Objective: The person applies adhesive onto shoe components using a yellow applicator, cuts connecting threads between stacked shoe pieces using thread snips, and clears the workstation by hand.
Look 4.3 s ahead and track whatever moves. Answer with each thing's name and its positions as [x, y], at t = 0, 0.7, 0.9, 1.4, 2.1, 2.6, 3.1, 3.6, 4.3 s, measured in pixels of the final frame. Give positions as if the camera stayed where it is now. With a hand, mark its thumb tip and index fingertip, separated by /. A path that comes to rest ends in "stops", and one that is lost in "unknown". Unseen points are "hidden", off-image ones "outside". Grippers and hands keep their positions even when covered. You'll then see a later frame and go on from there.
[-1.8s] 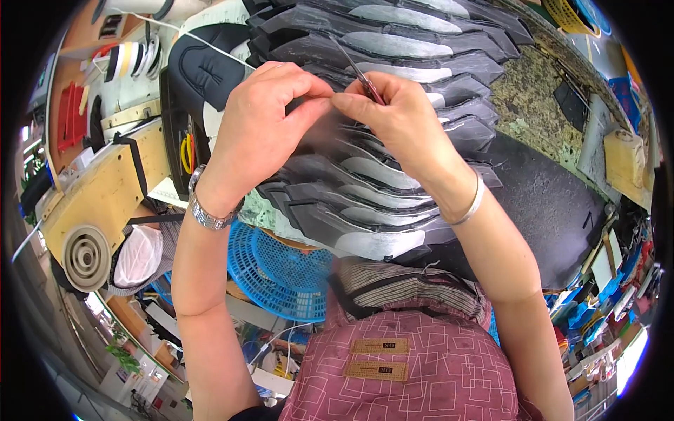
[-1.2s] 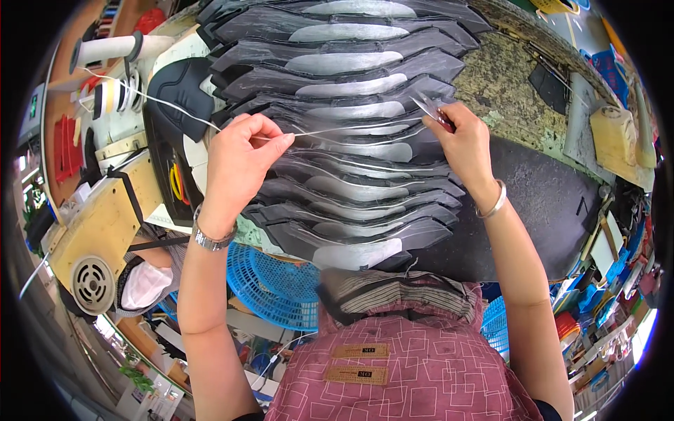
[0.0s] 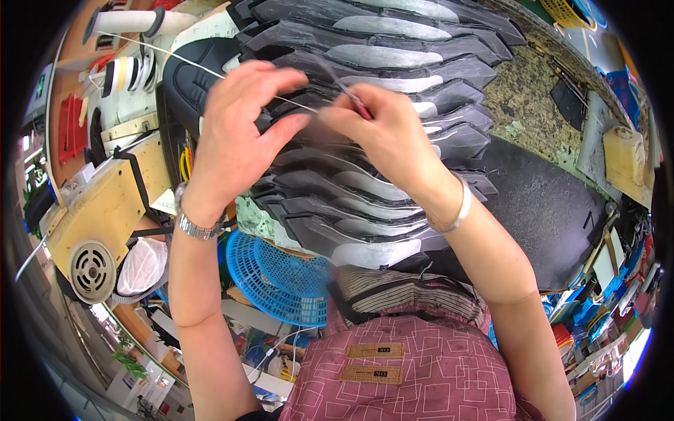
red-handled thread snips: [350, 97] [444, 80] [461, 82] [335, 85] [485, 85] [470, 58] [342, 59] [346, 46] [464, 37]
thin white cord: [293, 103] [325, 98] [331, 88] [305, 87] [329, 87] [326, 69] [288, 62] [286, 77] [323, 45]
left hand: [294, 111]/[290, 83] [315, 98]/[305, 98] [320, 88]/[302, 91] [296, 91]/[288, 94] [285, 98]/[272, 80] [317, 65]/[308, 64] [298, 68]/[286, 67] [305, 84]/[300, 70] [312, 47]/[302, 46]
right hand: [328, 121]/[348, 126] [441, 92]/[456, 90] [443, 91]/[464, 80] [354, 103]/[357, 94] [455, 97]/[457, 102] [455, 64]/[477, 68] [360, 78]/[371, 54] [326, 73]/[347, 64] [450, 45]/[469, 48]

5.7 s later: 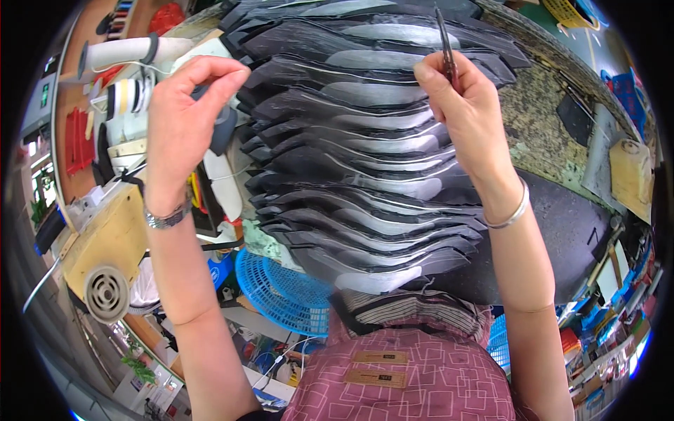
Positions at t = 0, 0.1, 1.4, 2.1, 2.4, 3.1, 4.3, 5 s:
red-handled thread snips: [448, 55] [395, 40] [419, 47] [475, 50] [488, 57] [404, 0] outside [485, 37]
thin white cord: [258, 69] [219, 98] [249, 59] [325, 49] [330, 38] [219, 36] [345, 26] [325, 22]
left hand: [237, 77]/[236, 73] [204, 74]/[213, 74] [382, 108]/[374, 97] [313, 49]/[301, 48] [318, 35]/[300, 33] [304, 58]/[302, 49] [325, 37]/[317, 30] [310, 20]/[299, 23]
right hand: [410, 70]/[410, 76] [367, 67]/[364, 64] [402, 86]/[389, 81] [464, 59]/[482, 64] [467, 63]/[491, 59] [378, 31]/[407, 4] outside/[379, 2] [471, 44]/[474, 46]

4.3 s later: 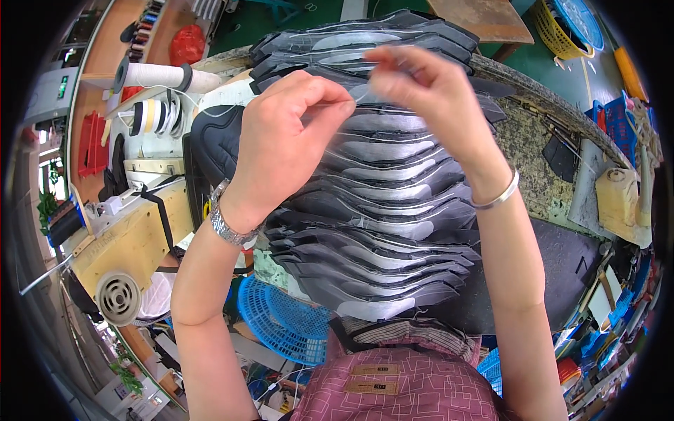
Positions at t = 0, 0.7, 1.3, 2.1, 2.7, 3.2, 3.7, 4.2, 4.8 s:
red-handled thread snips: [379, 82] [471, 96] [466, 84] [356, 62] [547, 170] stops
thin white cord: [356, 101] [338, 84] [342, 77] [311, 62] hidden hidden hidden hidden hidden
brown woven-top stool: hidden hidden hidden hidden hidden [459, 361] [429, 354] hidden hidden
left hand: [340, 110]/[334, 103] [326, 83]/[317, 84] [330, 75]/[315, 77] [297, 55]/[293, 58] [553, 177]/[586, 144] [472, 304]/[494, 282] [434, 313]/[450, 285] [460, 317]/[475, 300] [572, 252]/[581, 227]
right hand: [373, 75]/[383, 73] [460, 101]/[464, 101] [456, 89]/[476, 91] [366, 81]/[382, 63] [539, 188]/[567, 186] [458, 342]/[463, 340] [452, 335]/[454, 328] [492, 311]/[492, 305] [566, 274]/[578, 265]

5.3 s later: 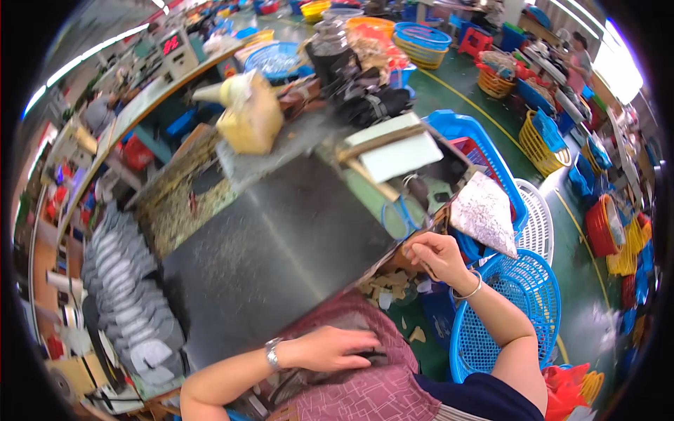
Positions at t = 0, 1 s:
left hand: [362, 358]/[373, 338] [331, 286]/[329, 256]
right hand: [412, 250]/[405, 249] [442, 122]/[450, 109]

